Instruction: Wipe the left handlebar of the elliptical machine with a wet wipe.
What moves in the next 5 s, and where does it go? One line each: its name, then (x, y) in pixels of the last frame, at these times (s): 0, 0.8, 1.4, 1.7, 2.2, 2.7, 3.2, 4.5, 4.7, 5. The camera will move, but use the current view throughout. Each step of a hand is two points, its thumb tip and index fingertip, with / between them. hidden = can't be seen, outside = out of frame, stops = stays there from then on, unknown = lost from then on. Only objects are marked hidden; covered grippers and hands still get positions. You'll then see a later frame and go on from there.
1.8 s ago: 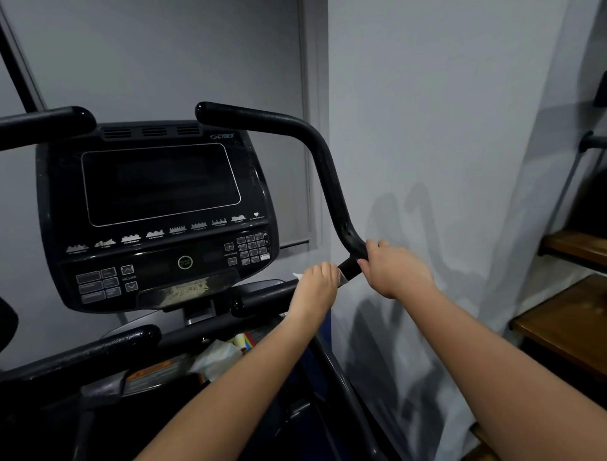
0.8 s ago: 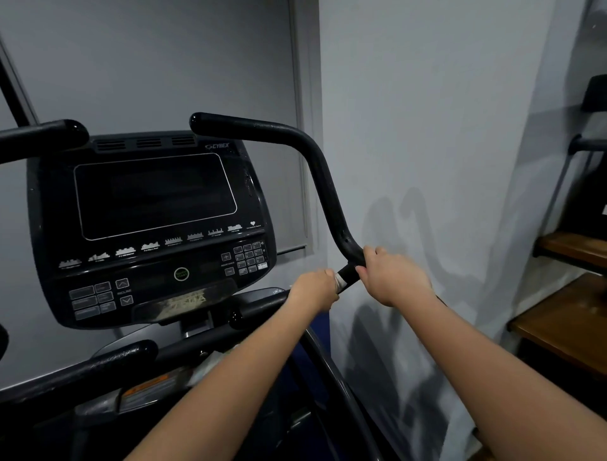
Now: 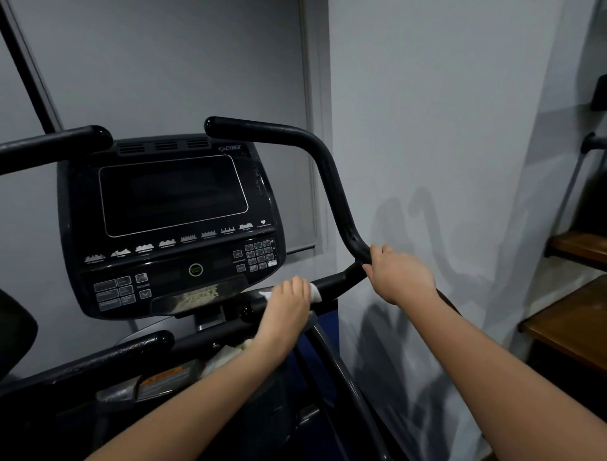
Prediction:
white wet wipe: (302, 293) (281, 300) (337, 277) (296, 294) (343, 280) (277, 299) (342, 281) (318, 283) (288, 288) (326, 227)
left hand: (294, 306)/(294, 304) (275, 323)/(264, 303) (345, 287)/(324, 295) (301, 307)/(284, 300) (336, 290)/(329, 276) (284, 312)/(268, 306) (333, 295)/(327, 280) (323, 291)/(303, 288) (294, 292)/(281, 292) (335, 233)/(323, 224)

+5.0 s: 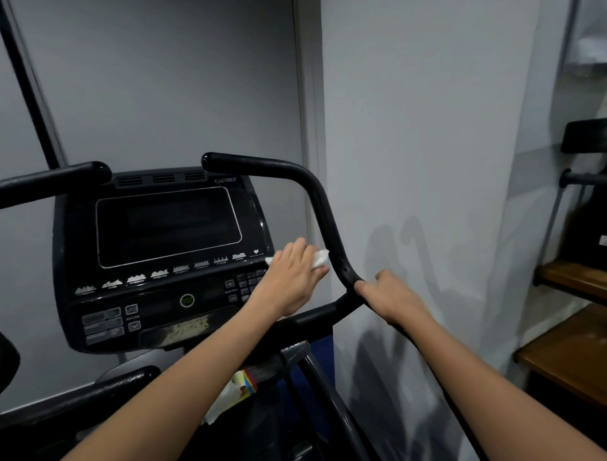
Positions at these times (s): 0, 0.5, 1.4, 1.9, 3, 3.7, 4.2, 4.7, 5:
white wet wipe: (317, 259) (329, 245) (313, 220) (316, 231) hidden (332, 208) (333, 247) (321, 213) (339, 263)
left hand: (325, 265)/(314, 256) (350, 265)/(346, 257) (342, 245)/(347, 228) (344, 255)/(340, 246) (345, 222)/(328, 229) (331, 220)/(325, 195) (339, 245)/(350, 263) (328, 209)/(334, 220) (350, 255)/(357, 282)
right hand: (357, 286)/(376, 288) (367, 293)/(370, 299) (354, 297)/(364, 294) (355, 296)/(366, 293) (357, 296)/(366, 290) stops

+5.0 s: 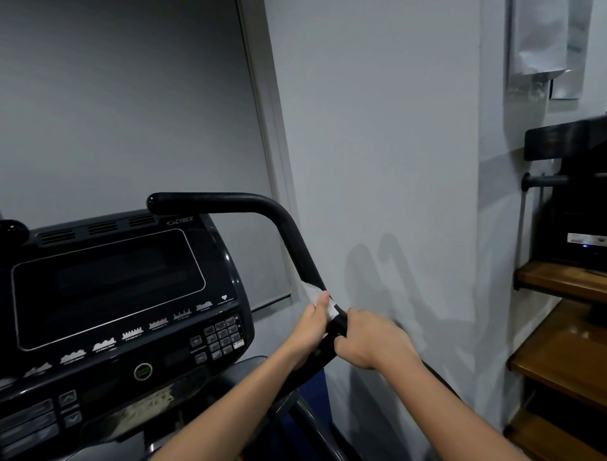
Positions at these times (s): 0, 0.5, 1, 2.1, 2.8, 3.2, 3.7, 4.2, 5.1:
white wet wipe: (319, 298) (317, 296) (317, 295) hidden hidden (250, 193) (228, 197) (250, 199) (255, 202)
left hand: (329, 289)/(341, 317) (334, 298)/(331, 321) (339, 295)/(330, 315) (325, 242)/(305, 234) (299, 222)/(287, 224) (230, 194)/(234, 190) (220, 197)/(212, 201) (244, 202)/(238, 192) (250, 200)/(242, 193)
right hand: (342, 335)/(351, 325) (344, 335)/(351, 327) (343, 335)/(351, 328) (342, 334)/(349, 328) (342, 334)/(350, 328) (338, 321)/(349, 326) (315, 303)/(327, 299) (295, 287)/(313, 261) (295, 283)/(313, 266)

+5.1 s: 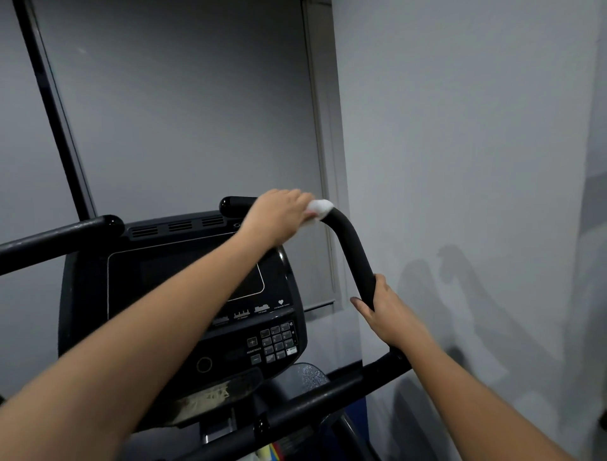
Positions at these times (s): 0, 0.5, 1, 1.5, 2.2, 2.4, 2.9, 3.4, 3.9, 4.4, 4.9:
white wet wipe: (318, 209) (317, 209) (358, 233) (361, 233) (321, 206) (331, 212) (294, 206) (288, 206) (306, 210) (323, 213) (341, 216)
left hand: (314, 207)/(306, 200) (310, 216)/(306, 201) (354, 232)/(343, 228) (357, 233)/(345, 228) (319, 218)/(313, 199) (326, 217)/(319, 201) (288, 217)/(280, 199) (284, 214)/(274, 197) (354, 215)/(336, 221) (260, 186)/(243, 193) (338, 211)/(321, 215)
right hand: (353, 296)/(371, 280) (354, 296)/(371, 288) stops

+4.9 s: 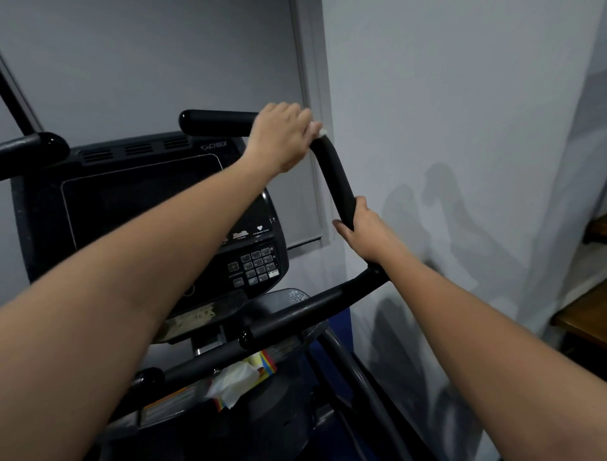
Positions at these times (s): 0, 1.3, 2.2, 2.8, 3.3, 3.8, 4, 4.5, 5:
white wet wipe: (319, 132) hidden hidden (271, 119) (257, 121) (242, 122) (223, 123) (317, 134) (236, 122)
left hand: (314, 125)/(297, 133) (210, 113)/(199, 137) (227, 108)/(209, 127) (267, 118)/(248, 125) (296, 117)/(287, 134) (231, 134)/(224, 109) (210, 127)/(203, 103) (307, 138)/(307, 124) (224, 137)/(212, 119)

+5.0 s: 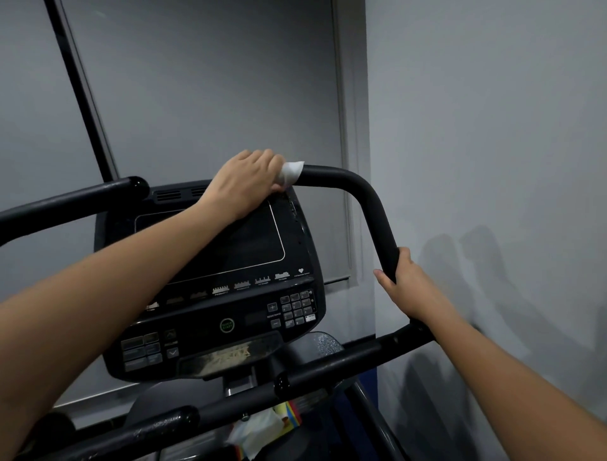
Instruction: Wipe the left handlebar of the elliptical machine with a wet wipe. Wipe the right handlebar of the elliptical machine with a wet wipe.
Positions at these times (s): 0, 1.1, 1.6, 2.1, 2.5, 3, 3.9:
white wet wipe: (290, 172) (135, 174) (89, 170) (80, 200) (48, 208) outside (38, 212)
left hand: (279, 185)/(270, 169) (137, 191)/(110, 151) (38, 245)/outside (1, 318)/outside outside outside outside
right hand: (376, 270)/(394, 258) (154, 159)/(150, 164) (98, 140)/(99, 154) (88, 169)/(72, 163) (53, 190)/(70, 199) outside (57, 227)/(60, 202)

